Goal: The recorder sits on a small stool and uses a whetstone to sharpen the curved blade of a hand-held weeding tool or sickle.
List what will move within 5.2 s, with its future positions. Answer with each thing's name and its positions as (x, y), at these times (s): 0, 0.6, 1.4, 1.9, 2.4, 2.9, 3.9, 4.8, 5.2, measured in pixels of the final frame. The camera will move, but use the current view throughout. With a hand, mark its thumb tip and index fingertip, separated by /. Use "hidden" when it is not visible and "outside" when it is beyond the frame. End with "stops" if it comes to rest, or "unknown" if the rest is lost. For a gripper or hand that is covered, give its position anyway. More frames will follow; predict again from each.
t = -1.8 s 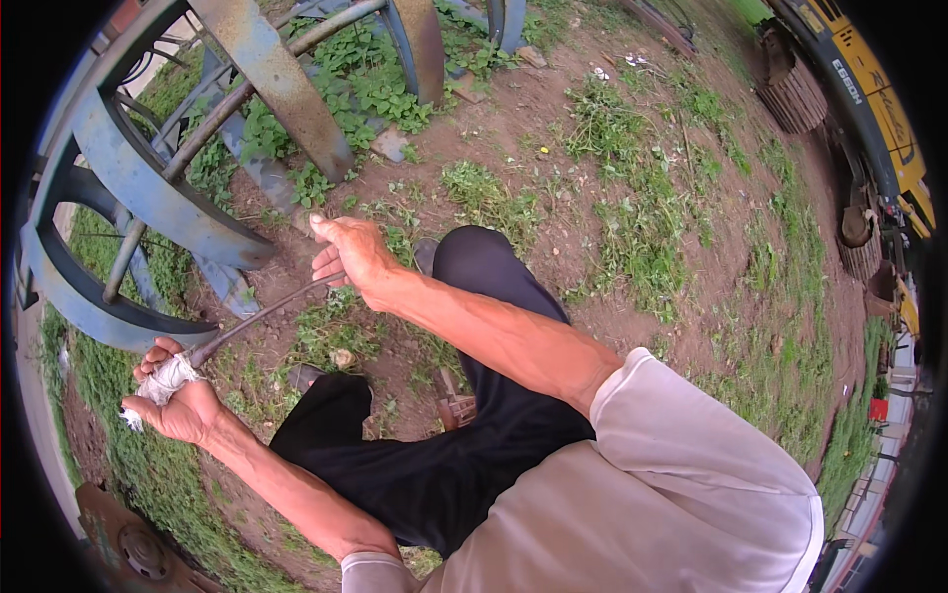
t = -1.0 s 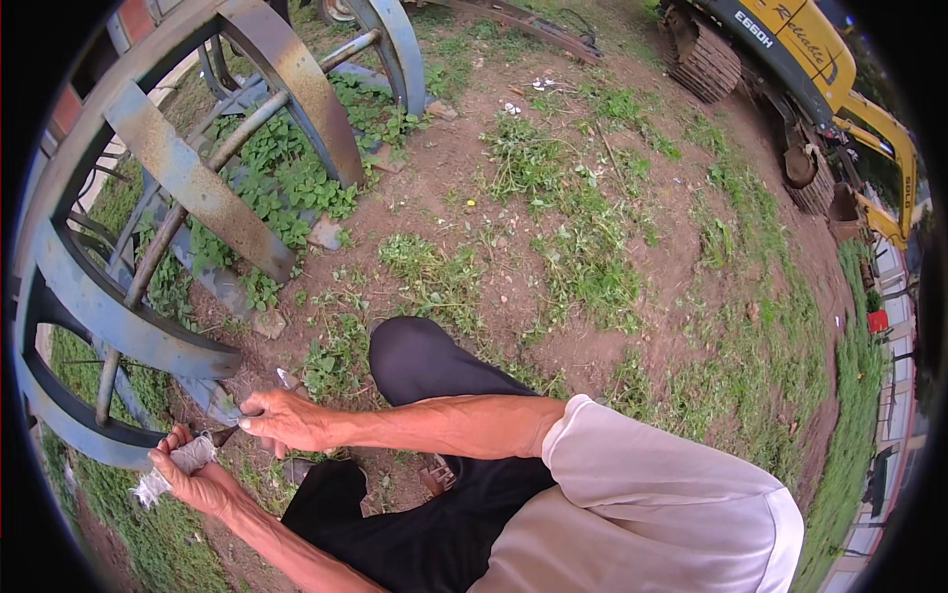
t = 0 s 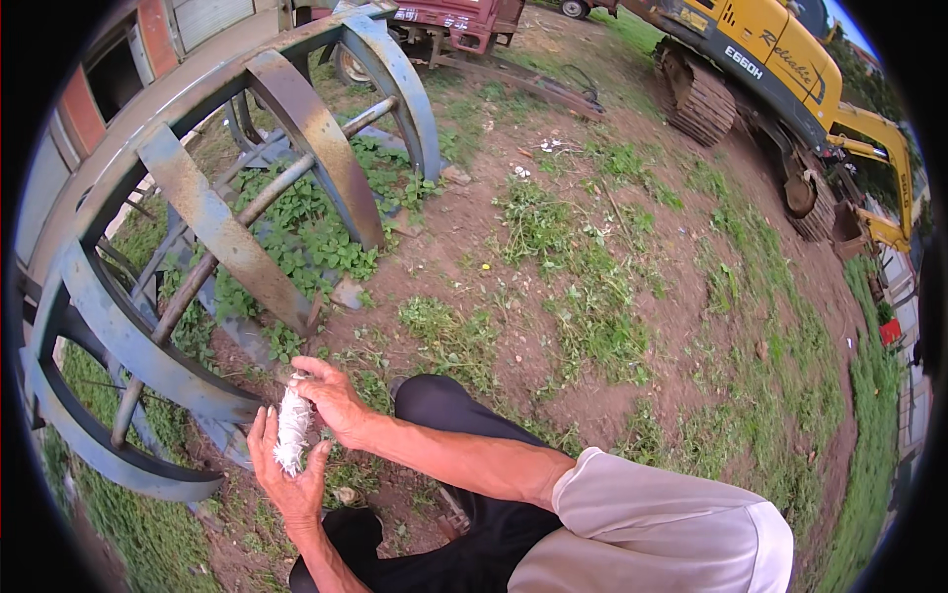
hand hoe with white-wrapped handle: (301, 385) (319, 340) (297, 361) (295, 365) (295, 368) (293, 371) (295, 377) (335, 443) (385, 476)
left hand: (328, 441)/(273, 410) (301, 443)/(292, 417) (352, 444)/(341, 426) (358, 447)/(341, 434) (361, 448)/(341, 436) (361, 449)/(339, 440) (359, 452)/(342, 440) (233, 472)/(236, 470) (216, 514)/(218, 510)
right hand: (295, 385)/(292, 364) (308, 366)/(315, 318) (298, 373)/(294, 355) (297, 383)/(288, 364) (297, 391)/(289, 363) (296, 393)/(288, 366) (296, 399)/(289, 372) (346, 459)/(332, 433) (398, 480)/(387, 472)

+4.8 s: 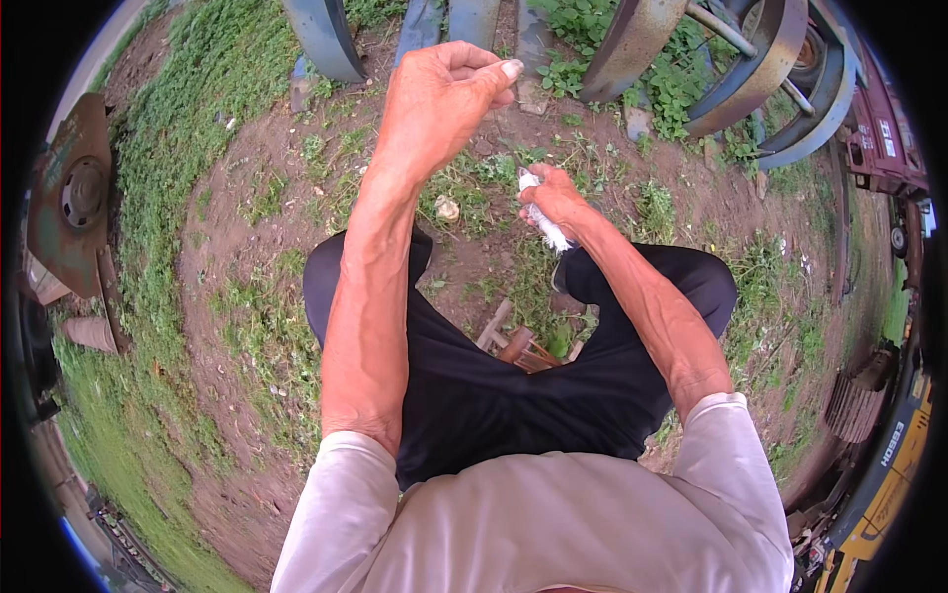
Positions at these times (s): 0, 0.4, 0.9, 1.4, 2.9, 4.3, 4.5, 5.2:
hand hoe with white-wrapped handle: (526, 176) (496, 241) (530, 276) (440, 212) (551, 227) (541, 244) (523, 245) (545, 239)
left hand: (514, 75)/(497, 77) (419, 70)/(411, 74) (391, 78)/(387, 83) (318, 84)/(323, 87) (340, 80)/(343, 84) (313, 83)/(320, 87) (323, 82)/(330, 80) (349, 66)/(352, 67)
right hand: (521, 196)/(529, 168) (500, 256)/(500, 240) (541, 291)/(525, 266) (447, 226)/(448, 214) (569, 239)/(548, 223) (553, 263)/(546, 236) (527, 259)/(527, 231) (540, 252)/(552, 228)

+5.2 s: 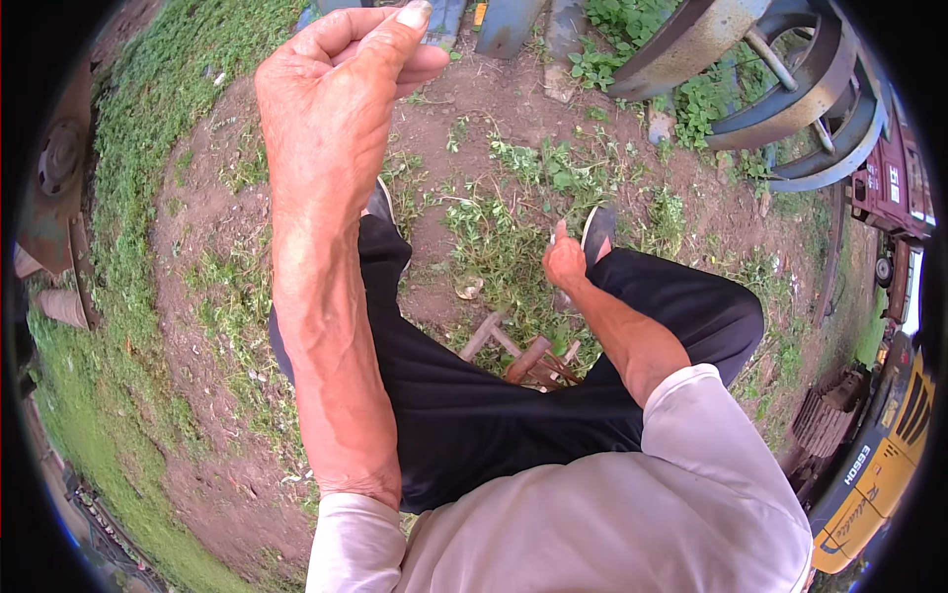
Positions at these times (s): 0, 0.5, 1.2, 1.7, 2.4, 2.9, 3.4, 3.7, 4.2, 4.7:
hand hoe with white-wrapped handle: (552, 234) (544, 281) (574, 244) (592, 208) (594, 227) (568, 219) (527, 195) (525, 191) (517, 189) (531, 199)
left hand: (419, 18)/(415, 20) (510, 33)/(498, 39) (498, 30)/(487, 36) unknown
right hand: (547, 247)/(561, 224) (541, 292)/(549, 274) (564, 256)/(572, 243) (586, 239)/(595, 213) (581, 279)/(615, 221) (546, 279)/(583, 207) (514, 279)/(537, 208) (522, 267)/(541, 210) (514, 263)/(538, 210) (509, 267)/(534, 212)

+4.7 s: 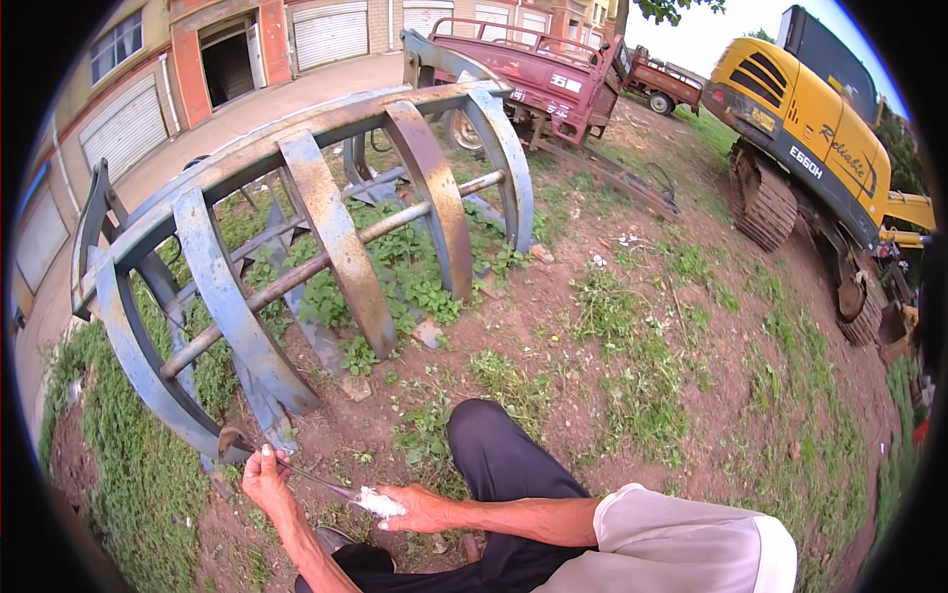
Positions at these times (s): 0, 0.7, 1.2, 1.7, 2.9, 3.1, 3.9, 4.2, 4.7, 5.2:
hand hoe with white-wrapped handle: (347, 494) (345, 492) (346, 493) (350, 493) (356, 487) (359, 485) (359, 490) (355, 489) (368, 485) (364, 488)
left hand: (263, 446)/(268, 453) (260, 447)/(267, 447) (259, 447)/(266, 447) (263, 446)/(270, 450) (275, 436)/(279, 445) (279, 435)/(284, 444) (279, 436)/(283, 445) (277, 435)/(280, 445) (287, 434)/(291, 441) (282, 435)/(291, 440)
right hand: (385, 525)/(375, 489) (382, 524)/(370, 493) (383, 527)/(377, 502) (385, 527)/(382, 504) (392, 526)/(380, 492) (394, 524)/(385, 494) stops

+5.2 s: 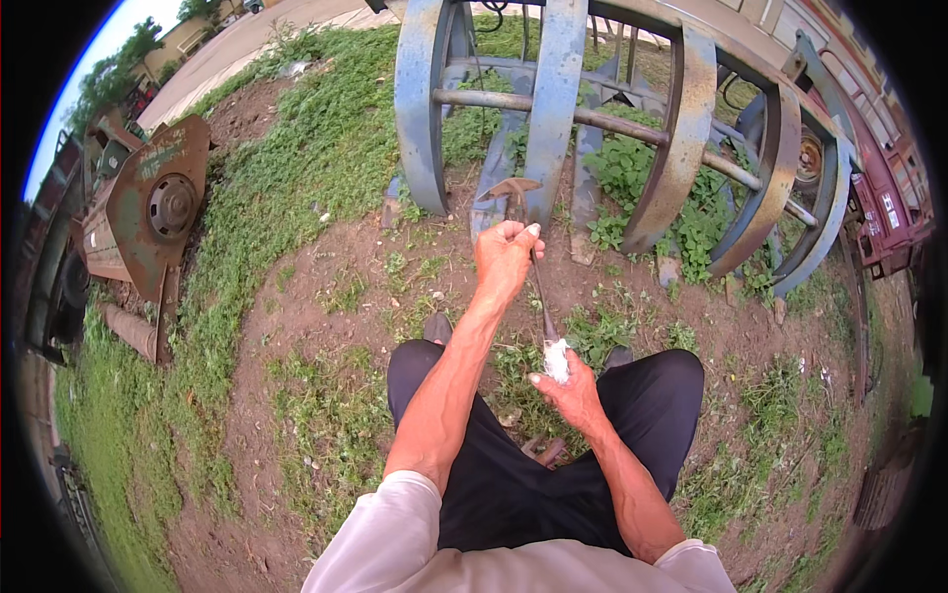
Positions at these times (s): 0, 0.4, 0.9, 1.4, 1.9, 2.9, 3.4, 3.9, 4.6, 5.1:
hand hoe with white-wrapped handle: (550, 329) (547, 326) (545, 323) (549, 325) (536, 317) (676, 405) (639, 525) (613, 554) (651, 528) (668, 525)
left hand: (534, 226)/(536, 236) (527, 224)/(531, 234) (523, 223)/(528, 231) (528, 223)/(530, 232) (512, 209)/(513, 214) (533, 240)/(535, 238) (547, 239)/(545, 238) (585, 264)/(580, 268) (544, 281)/(539, 280) (550, 311)/(546, 302)
right hand: (534, 378)/(547, 355) (531, 376)/(545, 351) (531, 375)/(545, 355) (536, 378)/(549, 354) (529, 373)/(541, 349) (672, 408)/(666, 423) (624, 531)/(623, 533) (604, 560)/(594, 570) (647, 536)/(640, 544) (669, 525)/(659, 534)

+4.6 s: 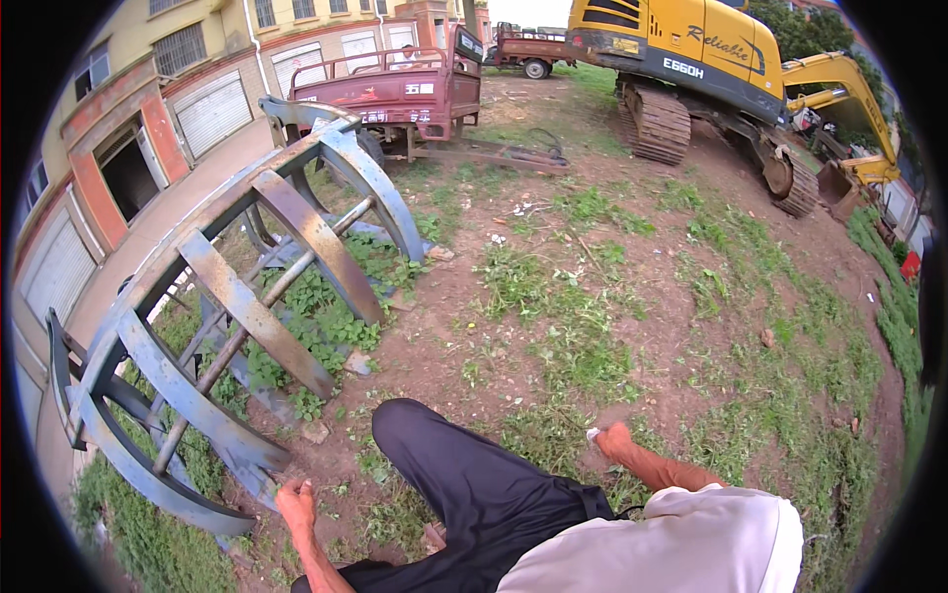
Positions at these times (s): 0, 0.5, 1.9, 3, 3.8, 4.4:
hand hoe with white-wrapped handle: (588, 431) (586, 417) (594, 411) (595, 405) stops
left hand: (305, 483)/(305, 485) (329, 489)/(324, 488) (370, 487)/(362, 484) stops
right hand: (595, 436)/(605, 441) (585, 416)/(594, 425) (595, 407)/(602, 410) (596, 400)/(602, 404) (595, 395)/(604, 408) (600, 394)/(605, 402)

